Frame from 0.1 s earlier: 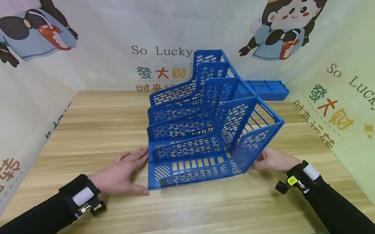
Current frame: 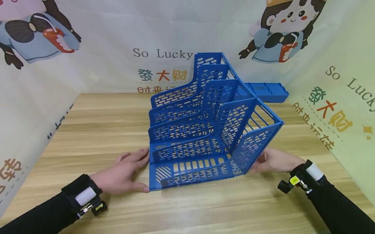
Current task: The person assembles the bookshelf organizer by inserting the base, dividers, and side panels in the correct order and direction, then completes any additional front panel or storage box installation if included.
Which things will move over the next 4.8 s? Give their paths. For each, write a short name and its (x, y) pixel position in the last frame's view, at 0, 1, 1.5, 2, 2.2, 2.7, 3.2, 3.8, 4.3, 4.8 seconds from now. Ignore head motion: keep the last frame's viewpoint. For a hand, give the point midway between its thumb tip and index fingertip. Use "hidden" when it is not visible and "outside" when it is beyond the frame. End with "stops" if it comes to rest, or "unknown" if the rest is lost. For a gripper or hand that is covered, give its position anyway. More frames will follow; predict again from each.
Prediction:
blue file rack with dividers: (214, 125) (207, 125) (206, 125) (205, 126) (206, 127) (205, 130) (195, 128) (182, 132) (186, 133) (190, 133)
blue slotted base panel: (189, 151) (188, 150) (187, 150) (187, 150) (188, 150) (186, 154) (166, 121) (164, 101) (175, 98) (183, 99)
left hand: (150, 167) (150, 168) (151, 165) (152, 165) (153, 159) (152, 171) (124, 127) (116, 94) (122, 87) (133, 75)
right hand: (236, 160) (226, 161) (227, 162) (230, 148) (241, 110) (238, 116) (241, 151) (190, 201) (248, 74) (231, 72)

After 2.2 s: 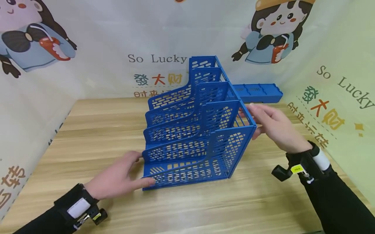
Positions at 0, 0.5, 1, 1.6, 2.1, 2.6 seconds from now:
blue file rack with dividers: (200, 128) (199, 131) (189, 129) (176, 134) (181, 135) (185, 135)
blue slotted base panel: (183, 151) (181, 155) (160, 123) (158, 104) (170, 101) (177, 102)
left hand: (149, 162) (147, 174) (118, 130) (111, 99) (117, 91) (127, 79)
right hand: (234, 111) (230, 117) (235, 151) (186, 203) (239, 76) (223, 74)

